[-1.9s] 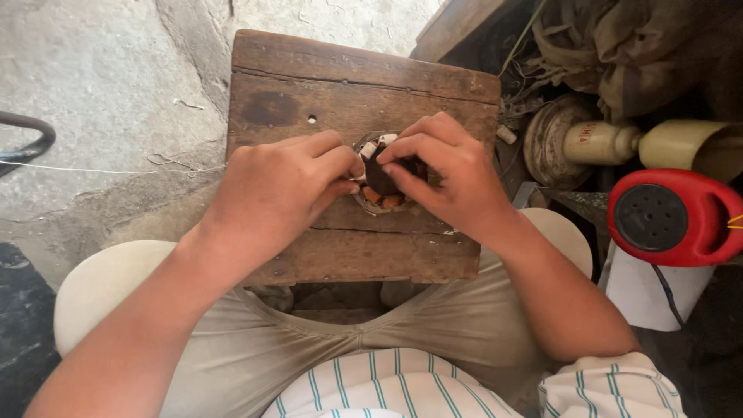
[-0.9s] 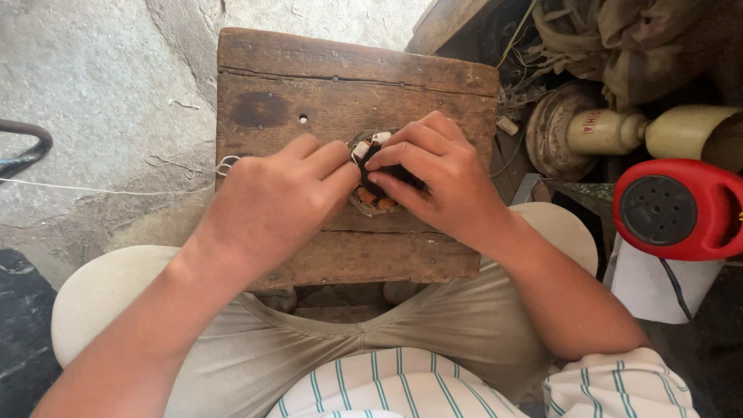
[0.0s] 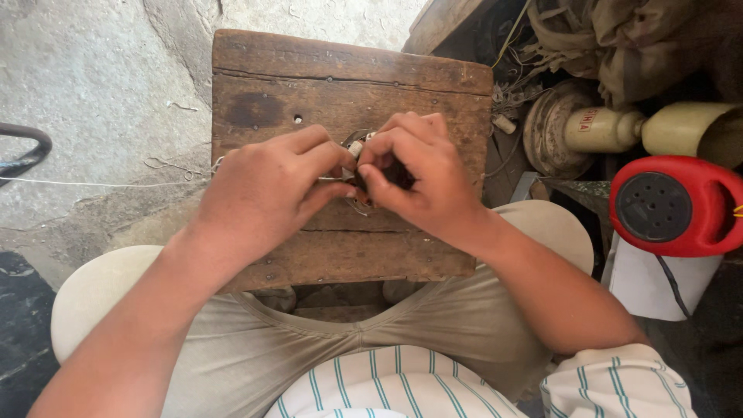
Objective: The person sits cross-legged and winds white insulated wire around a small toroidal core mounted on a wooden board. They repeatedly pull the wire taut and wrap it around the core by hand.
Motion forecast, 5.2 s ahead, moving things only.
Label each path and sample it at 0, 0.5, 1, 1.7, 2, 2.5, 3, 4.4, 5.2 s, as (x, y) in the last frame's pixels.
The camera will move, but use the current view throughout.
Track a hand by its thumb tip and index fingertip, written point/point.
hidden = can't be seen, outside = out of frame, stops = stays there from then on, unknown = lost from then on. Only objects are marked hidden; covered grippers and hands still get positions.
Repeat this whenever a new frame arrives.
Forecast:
white string-like wire: (331, 179) (342, 177) (353, 170) (334, 175) (347, 162) (337, 181) (298, 150) (292, 120) (355, 62)
left hand: (349, 192)/(336, 168) (337, 157)/(330, 155) (342, 192)/(334, 179) (350, 189)/(346, 173) (368, 173)/(357, 149) (382, 217)/(371, 158) (198, 103)/(234, 129) outside/(63, 65) (43, 0)/(48, 88)
right hand: (365, 173)/(369, 165) (361, 188)/(365, 174) (373, 170)/(380, 157) (364, 186)/(373, 174) (365, 168)/(375, 154) (396, 175)/(406, 164) (360, 205)/(366, 188) (379, 182)/(373, 186) (698, 100)/(612, 86)

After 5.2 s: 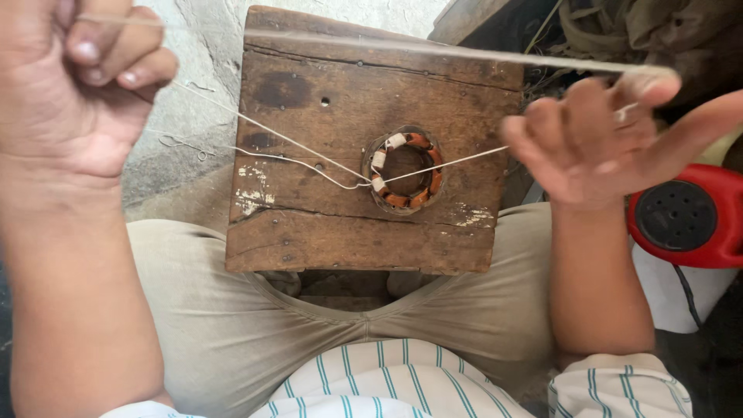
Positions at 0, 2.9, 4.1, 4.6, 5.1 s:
white string-like wire: (395, 45) (338, 120) (393, 188) (340, 169) (414, 115)
right hand: outside/(658, 85) (519, 151)/(485, 128) (414, 201)/(420, 192) (389, 191)/(395, 166) (596, 121)/(552, 133)

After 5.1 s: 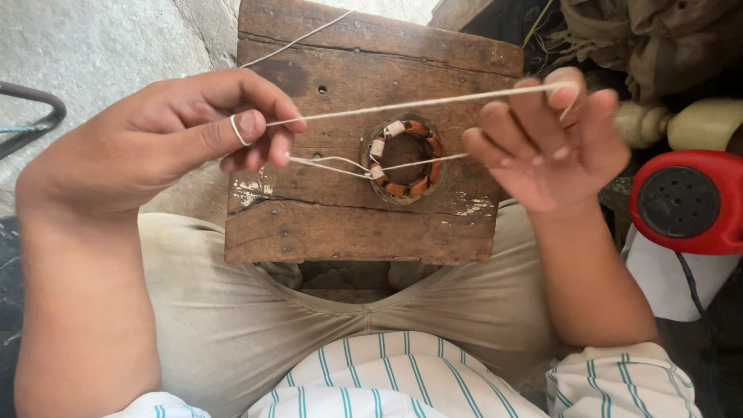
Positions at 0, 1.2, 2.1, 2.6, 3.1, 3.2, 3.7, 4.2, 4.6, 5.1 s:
white string-like wire: (406, 104) (383, 276) (375, 108) (478, 135) (343, 112) (364, 137) (329, 114) (352, 133) (381, 34) (301, 157)
left hand: (254, 130)/(295, 135) (401, 199)/(401, 188) (265, 67)/(271, 120) outside unknown
right hand: (593, 107)/(548, 120) (442, 311)/(425, 295) (416, 123)/(434, 97) (657, 55)/(655, 10) (459, 174)/(412, 153) (448, 180)/(401, 160) (487, 161)/(471, 173) (454, 166)/(442, 175) (522, 104)/(507, 89) (388, 207)/(375, 97)

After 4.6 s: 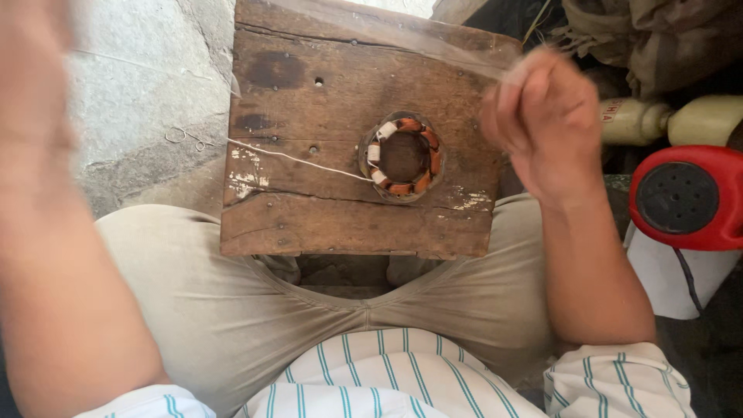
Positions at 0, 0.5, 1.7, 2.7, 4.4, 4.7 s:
white string-like wire: (383, 35) (302, 157) (226, 162) (421, 114) (338, 97) (396, 140)
left hand: outside/(139, 26) (214, 62)/(181, 6) (363, 154)/(357, 144) (250, 69)/(271, 153) unknown
right hand: (523, 106)/(508, 91) (388, 208)/(377, 97) (393, 159)/(394, 126) outside/(655, 130) (435, 147)/(412, 144) (493, 162)/(470, 180)

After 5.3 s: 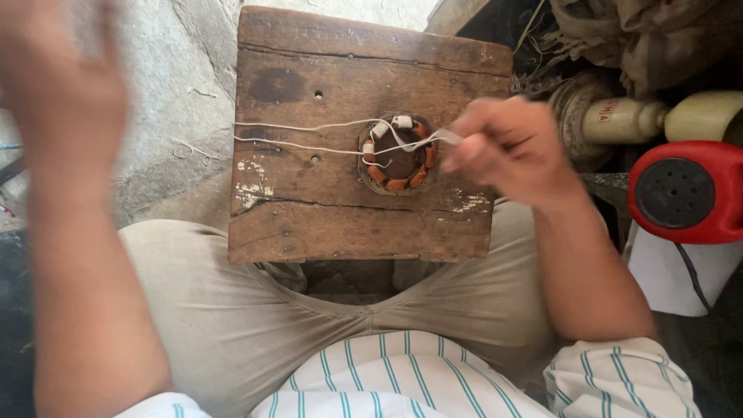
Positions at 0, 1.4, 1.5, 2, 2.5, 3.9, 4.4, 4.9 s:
white string-like wire: (337, 124) (298, 143) (298, 143) (205, 147) (338, 151) (464, 136) (346, 126) (339, 127)
right hand: (475, 141)/(461, 151) (398, 153)/(401, 141) (387, 161)/(388, 150) (388, 161)/(393, 150) (390, 159)/(391, 145) outside (429, 159)/(407, 166) (461, 158)/(437, 175)

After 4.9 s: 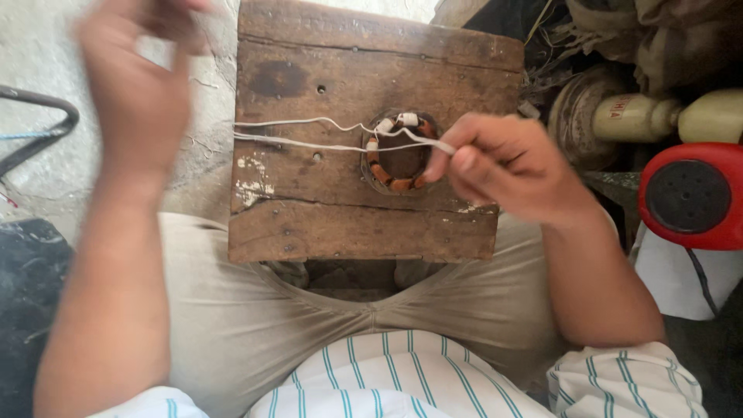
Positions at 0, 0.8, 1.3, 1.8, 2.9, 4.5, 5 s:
white string-like wire: (337, 125) (350, 112) (352, 76) (302, 138) (354, 144) (379, 89) (383, 137)
left hand: outside outside (203, 37)/(223, 49) (127, 11)/(118, 7) (367, 153)/(355, 127) unknown
right hand: (463, 157)/(438, 174) (497, 128)/(477, 158) (493, 132)/(481, 161) (393, 153)/(394, 139) (404, 129)/(405, 120) (535, 90)/(499, 107) (457, 154)/(449, 169)

